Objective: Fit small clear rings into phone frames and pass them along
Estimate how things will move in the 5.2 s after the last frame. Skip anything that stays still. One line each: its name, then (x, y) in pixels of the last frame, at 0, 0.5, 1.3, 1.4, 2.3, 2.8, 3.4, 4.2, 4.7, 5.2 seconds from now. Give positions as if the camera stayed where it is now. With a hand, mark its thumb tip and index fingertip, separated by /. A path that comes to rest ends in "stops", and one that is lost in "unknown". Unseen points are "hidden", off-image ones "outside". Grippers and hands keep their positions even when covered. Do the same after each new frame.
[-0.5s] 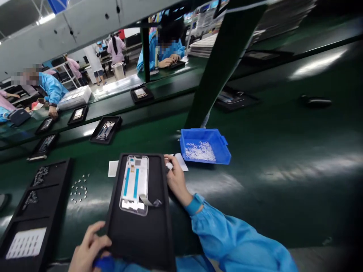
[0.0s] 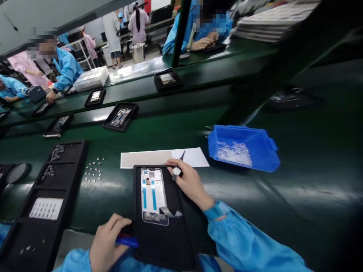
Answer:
blue pick-up pen with cream tip: (127, 242) (91, 190) (103, 172) (103, 172) (107, 165) (139, 165) (144, 175) (123, 180) (124, 185) (129, 166)
black tweezers with white wrap: (178, 168) (174, 166) (169, 162) (169, 162) (170, 160) (171, 175) (172, 170) (169, 168) (164, 171) (171, 167)
black tray with phone frame: (162, 214) (160, 210) (158, 206) stops
left hand: (131, 237)/(132, 224) (96, 186)/(99, 187) (98, 176)/(100, 173) (97, 176)/(100, 174) (106, 168)/(106, 169) (152, 171)/(151, 172) (151, 171)/(155, 173) (128, 170)/(144, 176) (128, 177)/(142, 187) (139, 165)/(139, 166)

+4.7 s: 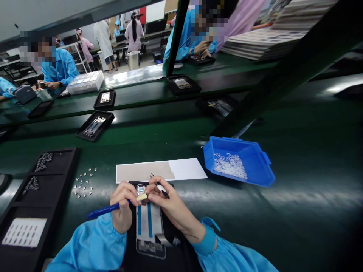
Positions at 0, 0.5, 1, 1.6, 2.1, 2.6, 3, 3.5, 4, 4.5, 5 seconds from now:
blue pick-up pen with cream tip: (117, 206) (123, 181) (124, 181) (125, 187) (125, 183) (124, 180) (133, 183) (136, 184) (139, 184) (142, 185) (150, 186)
black tweezers with white wrap: (161, 188) (168, 183) (171, 185) (170, 186) (198, 170) (245, 159) (172, 185) (166, 187) (164, 189) stops
left hand: (121, 198)/(137, 207) (134, 181)/(133, 181) (137, 181)/(130, 180) (139, 184)/(134, 184) unknown
right hand: (148, 195)/(150, 185) (153, 186)/(157, 179) (153, 183)/(159, 179) (156, 184)/(159, 180) (187, 169)/(190, 162) (227, 157)/(230, 154) (167, 183)/(162, 184) (166, 192)/(157, 181) (165, 196)/(155, 180) stops

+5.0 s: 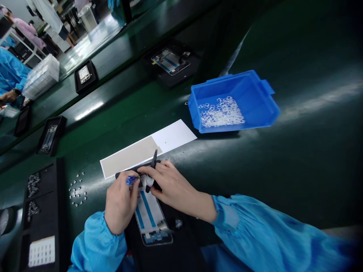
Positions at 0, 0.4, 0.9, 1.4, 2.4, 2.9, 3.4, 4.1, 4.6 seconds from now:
blue pick-up pen with cream tip: (132, 181) (124, 172) (142, 193) (143, 191) (137, 204) (124, 236) (96, 200) (128, 107) (127, 103)
black tweezers with white wrap: (151, 175) (151, 177) (172, 163) (165, 167) (154, 179) (166, 167) (200, 146) (153, 163) (156, 157)
black tray with phone frame: (159, 218) (159, 218) (159, 218) (159, 218) (159, 218) (145, 223) (130, 180) (89, 112) (89, 112)
black tray with yellow-tabbed phone frame: (172, 63) (172, 63) (172, 63) (172, 63) (172, 63) (172, 63) (172, 63) (172, 63) (134, 82)
left hand: (136, 179)/(139, 177) (132, 176)/(132, 173) (128, 188)/(137, 179) (129, 186)/(138, 179) (125, 188)/(132, 182) (124, 225)/(120, 204) (104, 186)/(97, 170) (131, 113)/(127, 104) (128, 110)/(125, 106)
right hand: (154, 181)/(138, 170) (153, 181)/(139, 175) (159, 159)/(149, 151) (147, 168)/(148, 167) (141, 179)/(145, 182) (154, 163)/(151, 163) (185, 141)/(173, 136) (156, 164)/(138, 155) (158, 160)/(142, 152)

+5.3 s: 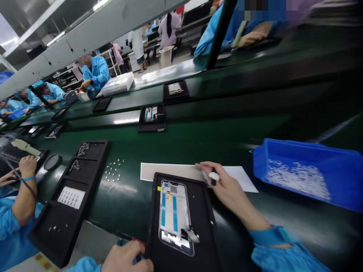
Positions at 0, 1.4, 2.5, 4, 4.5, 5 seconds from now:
blue pick-up pen with cream tip: (129, 251) (99, 182) (144, 185) (145, 175) (148, 174) (156, 172)
black tweezers with white wrap: (211, 177) (204, 182) (198, 192) (264, 180) (247, 180) (186, 182)
black tray with yellow-tabbed phone frame: (181, 223) (182, 214) (180, 219) stops
left hand: (152, 269)/(148, 262) (107, 181)/(108, 179) (159, 186)/(158, 187) (157, 177)/(148, 173) (157, 175)/(156, 173) (163, 174)/(160, 169)
right hand: (208, 172)/(201, 165) (192, 177)/(191, 171) (174, 187)/(177, 178) (242, 169)/(249, 164) (232, 171)/(235, 167) (185, 182)/(179, 176)

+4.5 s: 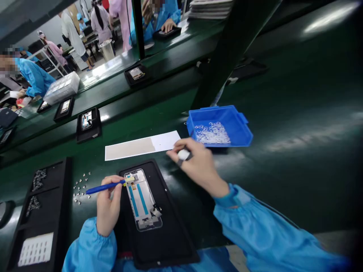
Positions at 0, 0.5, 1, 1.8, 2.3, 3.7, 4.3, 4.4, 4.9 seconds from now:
blue pick-up pen with cream tip: (109, 186) (119, 178) (123, 180) (136, 185) (96, 183) (142, 196) (157, 161) stops
black tweezers with white wrap: (183, 155) (147, 174) (151, 177) (151, 177) (149, 178) (169, 168) (170, 141) stops
left hand: (118, 183)/(117, 181) (126, 177)/(122, 172) (129, 179)/(128, 176) (139, 181)/(141, 178) (111, 177)/(112, 179) (128, 190)/(138, 181) (144, 156)/(154, 151) stops
right hand: (173, 151)/(173, 147) (147, 174)/(140, 171) (151, 180)/(142, 174) (152, 179)/(143, 175) (148, 179)/(142, 176) (157, 161)/(149, 157) (159, 139)/(163, 143) stops

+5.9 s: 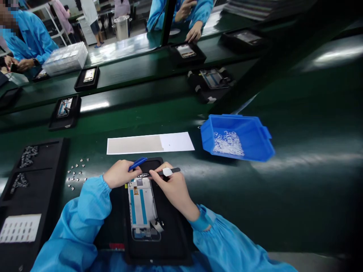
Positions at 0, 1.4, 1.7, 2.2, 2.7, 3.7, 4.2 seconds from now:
blue pick-up pen with cream tip: (138, 163) (143, 166) (143, 166) (109, 192) (138, 159) (184, 106) (171, 99)
black tweezers with white wrap: (166, 172) (164, 176) (162, 176) (179, 176) (207, 162) (175, 155) (175, 153)
black tray with yellow-tabbed phone frame: (154, 212) (154, 212) (154, 212) (155, 214) (145, 170) (128, 94) (128, 94)
black taped tray with phone frame: (211, 82) (211, 82) (211, 82) (211, 82) (211, 82) (211, 82) (231, 73)
left hand: (139, 171)/(138, 176) (140, 173)/(139, 174) (139, 173)/(139, 174) (117, 196)/(114, 181) unknown
right hand: (152, 170)/(154, 177) (150, 172)/(155, 179) (149, 172)/(154, 178) (164, 169)/(162, 172) (189, 154)/(184, 152) (171, 149)/(158, 150) (175, 148)/(160, 149)

